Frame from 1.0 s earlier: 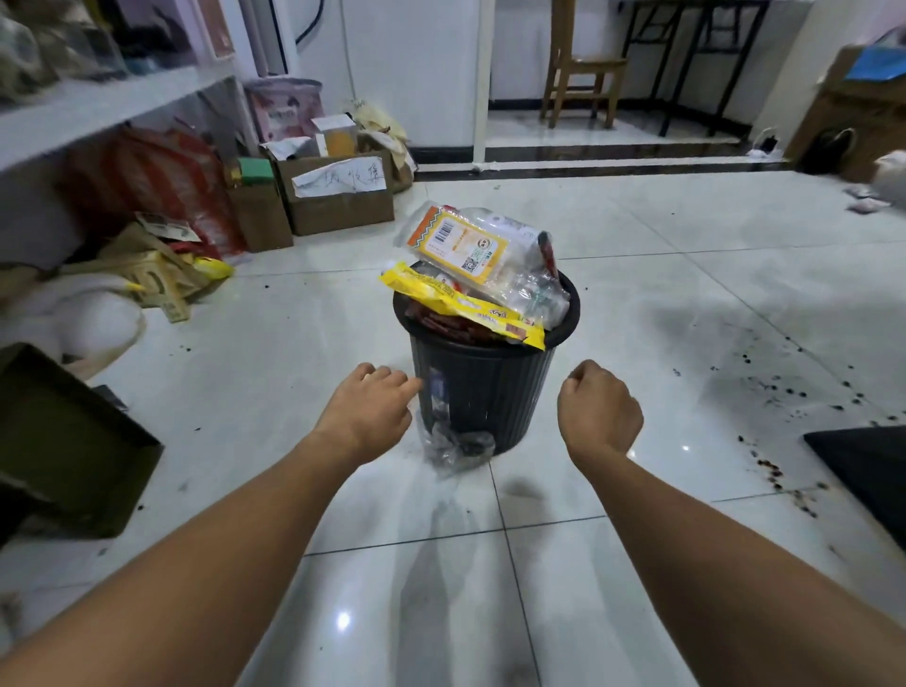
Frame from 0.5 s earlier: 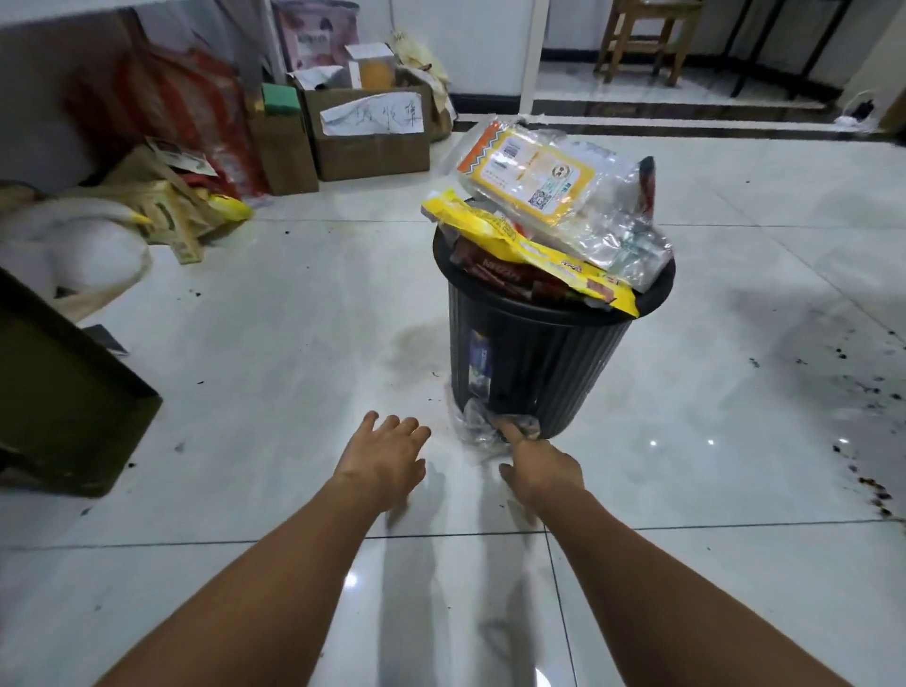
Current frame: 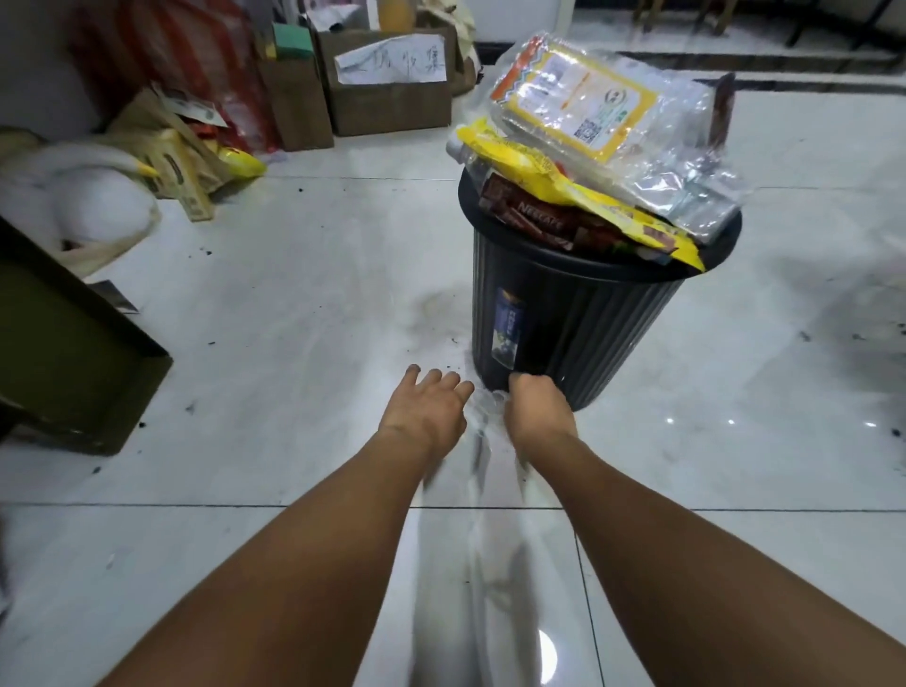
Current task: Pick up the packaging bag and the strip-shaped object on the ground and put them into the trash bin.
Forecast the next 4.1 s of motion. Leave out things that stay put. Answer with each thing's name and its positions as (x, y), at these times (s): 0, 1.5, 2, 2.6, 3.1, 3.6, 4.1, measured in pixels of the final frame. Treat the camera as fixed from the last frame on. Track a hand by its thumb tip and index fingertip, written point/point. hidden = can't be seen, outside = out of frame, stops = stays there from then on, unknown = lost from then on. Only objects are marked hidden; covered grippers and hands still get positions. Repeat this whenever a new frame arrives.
clear plastic packaging bag: (488, 414) (462, 425) (438, 408) outside outside (854, 115) (836, 156)
left hand: (459, 401)/(466, 378) (453, 312)/(445, 309) (491, 321)/(474, 313) (425, 264)/(419, 239) (380, 176)/(382, 178) (391, 215)/(394, 217) (409, 213)/(411, 219)
right hand: (524, 400)/(516, 392) (467, 345)/(460, 346) (473, 373)/(454, 344) outside outside (643, 150)/(621, 108) (554, 106)/(556, 139)

